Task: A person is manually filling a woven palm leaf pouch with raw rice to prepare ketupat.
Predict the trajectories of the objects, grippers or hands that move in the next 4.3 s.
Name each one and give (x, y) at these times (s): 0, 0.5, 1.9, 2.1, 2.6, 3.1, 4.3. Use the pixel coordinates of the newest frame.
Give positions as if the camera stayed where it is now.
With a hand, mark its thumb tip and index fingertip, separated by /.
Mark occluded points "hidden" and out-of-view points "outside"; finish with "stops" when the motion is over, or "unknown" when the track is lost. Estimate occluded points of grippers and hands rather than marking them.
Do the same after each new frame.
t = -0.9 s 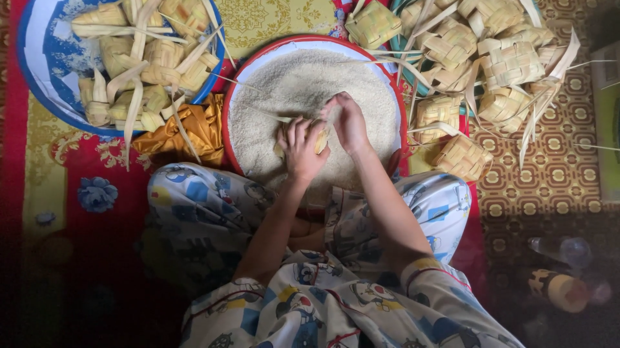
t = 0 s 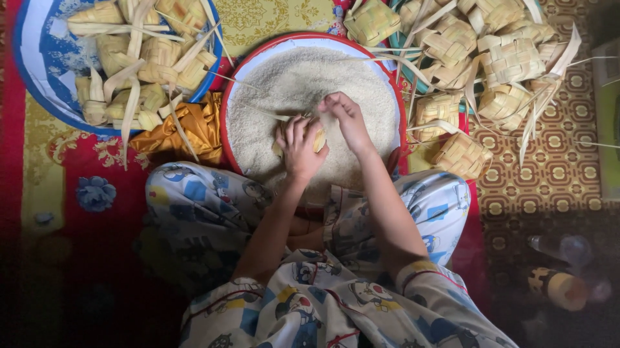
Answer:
right hand: (329, 100)/(321, 105) (339, 117)/(338, 125) (358, 94)/(348, 96) (353, 108)/(345, 113) (354, 94)/(340, 100) (354, 115)/(343, 118) (329, 120)/(328, 116)

